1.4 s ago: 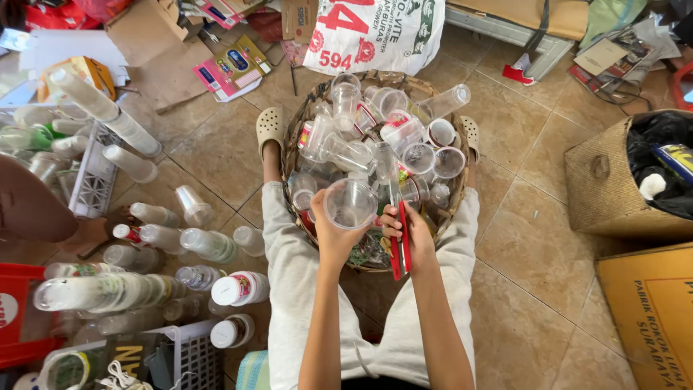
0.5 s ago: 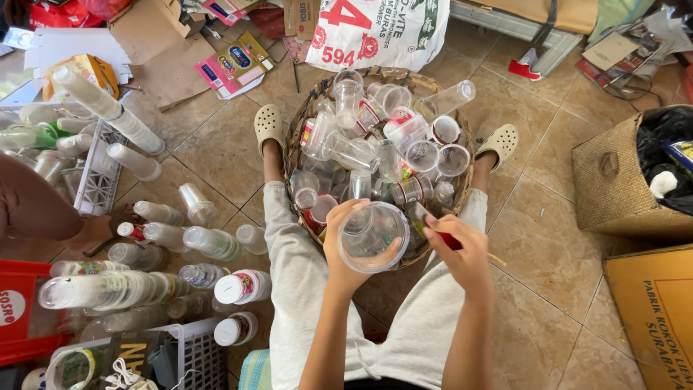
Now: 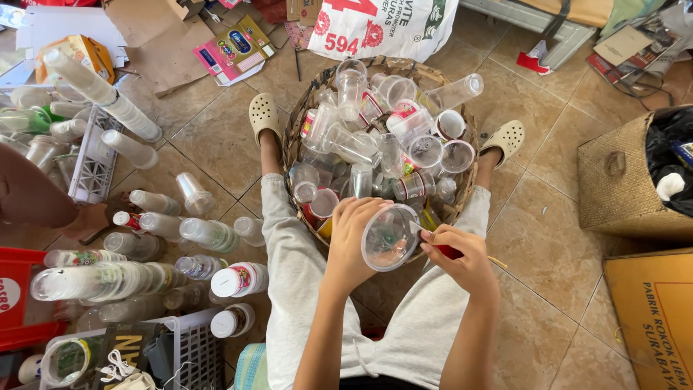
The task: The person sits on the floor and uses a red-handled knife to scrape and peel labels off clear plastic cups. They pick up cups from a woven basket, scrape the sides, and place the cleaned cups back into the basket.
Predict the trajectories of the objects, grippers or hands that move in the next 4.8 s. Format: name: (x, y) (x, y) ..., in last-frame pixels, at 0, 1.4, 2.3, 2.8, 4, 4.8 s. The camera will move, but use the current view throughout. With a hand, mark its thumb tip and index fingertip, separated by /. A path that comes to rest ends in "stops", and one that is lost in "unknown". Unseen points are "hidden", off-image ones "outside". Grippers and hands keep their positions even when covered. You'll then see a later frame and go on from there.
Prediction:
clear plastic cup: (388, 235) (378, 247) (386, 211) (349, 204) (377, 222) (377, 229)
red-handled knife: (444, 248) (446, 259) (458, 235) (432, 230) (427, 238) (433, 244)
left hand: (408, 239)/(386, 204) (394, 260)/(379, 215) (401, 242)/(392, 177) (375, 252)/(339, 169) (385, 263)/(376, 184) (402, 261)/(376, 198)
right hand: (422, 243)/(426, 248) (424, 261)/(426, 262) (434, 239)/(441, 241) (408, 231)/(417, 233) (411, 231)/(405, 227) (413, 241)/(417, 248)

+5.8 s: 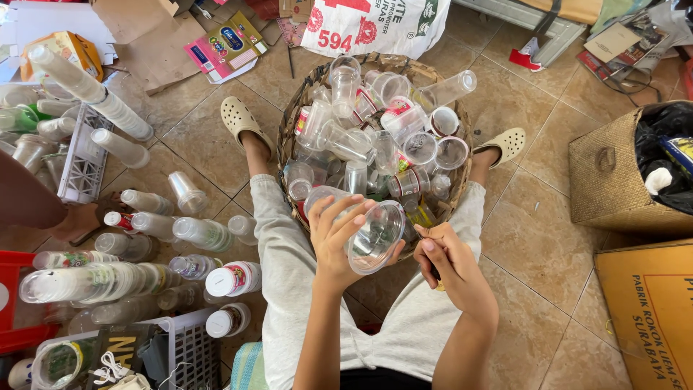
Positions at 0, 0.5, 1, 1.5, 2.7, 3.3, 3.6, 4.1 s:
clear plastic cup: (357, 227) (360, 228) (367, 235) (369, 237) (356, 224) (347, 220) (350, 220) (365, 225)
red-handled knife: (432, 260) (433, 258) (423, 249) (422, 250) (420, 228) (403, 224) (408, 222) (431, 225)
left hand: (402, 235)/(364, 213) (404, 237)/(374, 209) (401, 245)/(355, 204) (403, 251)/(357, 207) (383, 233)/(343, 194) (374, 229)/(331, 190) (377, 231)/(335, 189) (391, 241)/(352, 192)
right hand: (428, 239)/(414, 244) (430, 239)/(416, 240) (421, 246)/(411, 226) (422, 243)/(407, 217) (412, 223)/(401, 211) (388, 230)/(394, 232) (395, 227)/(394, 231) (409, 207)/(405, 210)

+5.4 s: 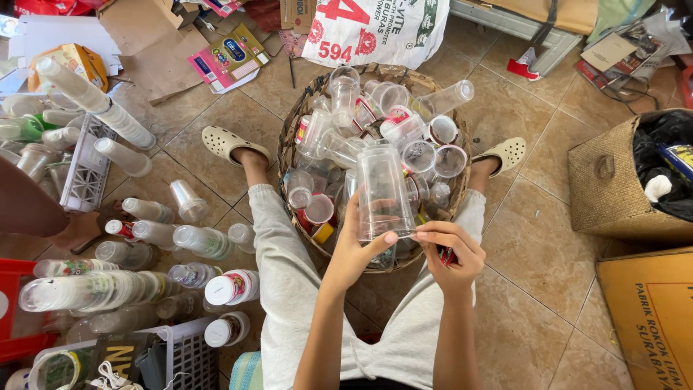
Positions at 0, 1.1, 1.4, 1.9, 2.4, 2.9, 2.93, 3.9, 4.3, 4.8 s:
clear plastic cup: (383, 195) (353, 200) (340, 199) (363, 206) (356, 206) (342, 214) (343, 217) (359, 226) (367, 229) (365, 227)
red-handled knife: (446, 252) (442, 243) (419, 253) (413, 250) (409, 254) (416, 261) (418, 259) (430, 266) (444, 259) (442, 271)
left hand: (397, 235)/(366, 183) (392, 228)/(340, 180) (369, 213)/(335, 190) (365, 209)/(376, 195) (384, 223)/(359, 206) (391, 233)/(326, 198) (393, 236)/(325, 199) (408, 248)/(344, 207) (414, 251)/(348, 208) (412, 254)/(349, 207)
right hand: (413, 229)/(419, 235) (442, 252)/(441, 222) (394, 256)/(383, 246) (378, 250)/(374, 250) (388, 240)/(385, 231) (393, 252)/(390, 244) (397, 249)/(394, 242) (413, 263)/(410, 256) (430, 251)/(426, 244) (418, 271)/(419, 265)

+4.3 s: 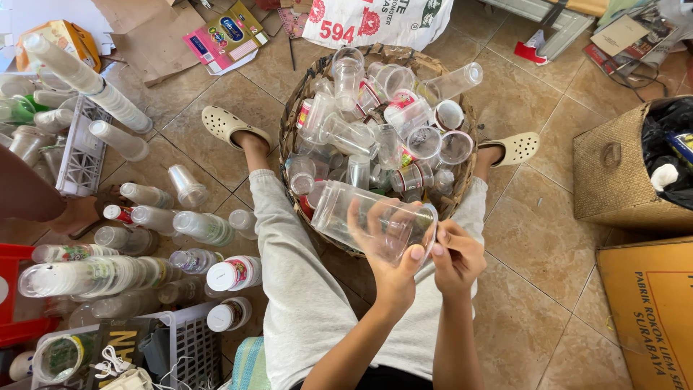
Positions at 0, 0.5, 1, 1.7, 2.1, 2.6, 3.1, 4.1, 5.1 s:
clear plastic cup: (374, 222) (372, 219) (364, 212) (363, 212) (368, 208) (369, 209) (361, 214) (365, 216) (350, 203)
red-handled knife: (453, 253) (450, 265) (430, 258) (435, 259) (431, 254) (431, 254) (424, 253) (426, 242) (420, 238)
left hand: (423, 246)/(354, 199) (422, 249)/(355, 198) (412, 236)/(351, 195) (407, 245)/(353, 195) (408, 234)/(361, 190) (404, 238)/(367, 195) (396, 241)/(359, 199) (404, 243)/(361, 202) (329, 214)/(364, 189)
right hand: (438, 245)/(433, 238) (425, 265)/(426, 259) (413, 251)/(409, 242) (414, 254)/(415, 252) (413, 245)/(410, 239) (410, 245)/(409, 240) (400, 243)/(403, 241) (418, 229)/(411, 229) (401, 229)/(399, 227)

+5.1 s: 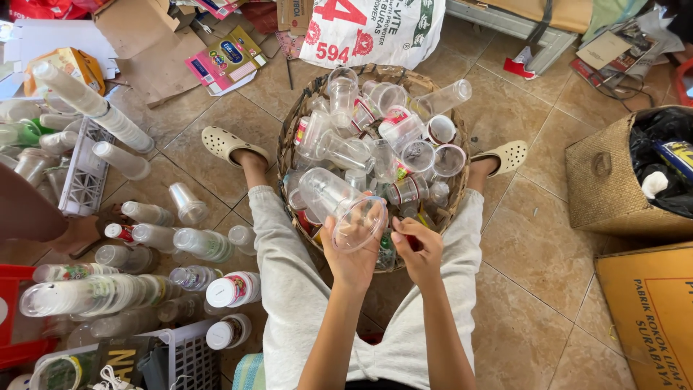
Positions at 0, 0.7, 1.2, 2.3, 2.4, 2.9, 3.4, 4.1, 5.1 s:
clear plastic cup: (343, 208) (361, 209) (360, 210) (367, 211) (368, 211) (374, 209) (369, 206) (366, 213) (354, 217)
red-handled knife: (412, 241) (419, 244) (420, 247) (435, 241) (436, 242) (464, 233) (406, 251) (418, 243) (414, 252)
left hand: (323, 219)/(357, 195) (336, 212)/(373, 207) (337, 209)/(372, 207) (348, 207)/(374, 213) (351, 207)/(377, 212) (368, 208)/(387, 210) (375, 211)/(377, 196) (394, 232)/(366, 199) (386, 246)/(355, 206)
right hand: (393, 232)/(391, 230) (399, 234)/(396, 229) (400, 236)/(394, 232) (405, 233)/(399, 230) (406, 233)/(401, 231) (446, 219)/(445, 220) (378, 238)/(380, 243) (409, 228)/(402, 227) (394, 244)/(396, 243)

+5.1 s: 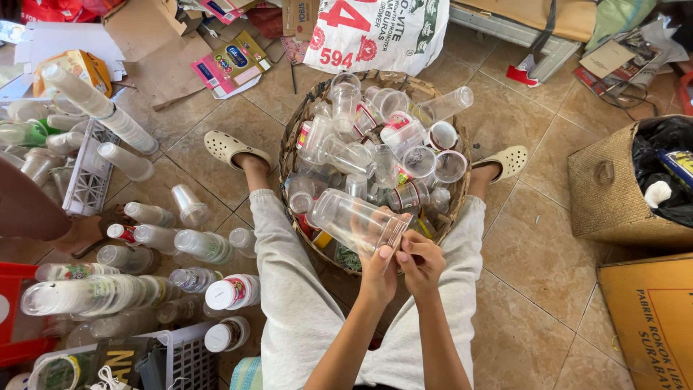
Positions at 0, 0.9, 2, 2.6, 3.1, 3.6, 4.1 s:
clear plastic cup: (358, 223) (342, 218) (355, 227) (355, 266) (353, 277) (351, 267) (357, 228)
red-handled knife: (417, 259) (410, 267) (441, 285) (449, 289) (450, 290) (449, 279) (437, 282)
left hand: (390, 253)/(360, 212) (376, 254)/(343, 191) (391, 262)/(336, 193) (405, 289)/(367, 240) (407, 291)/(310, 242) (363, 269)/(368, 238) (385, 259)/(341, 199)
right hand: (397, 251)/(399, 249) (434, 230)/(427, 237) (413, 285)/(418, 272) (427, 297)/(431, 287) (429, 295)/(433, 284) (430, 289)/(430, 283) (411, 265)/(414, 267)

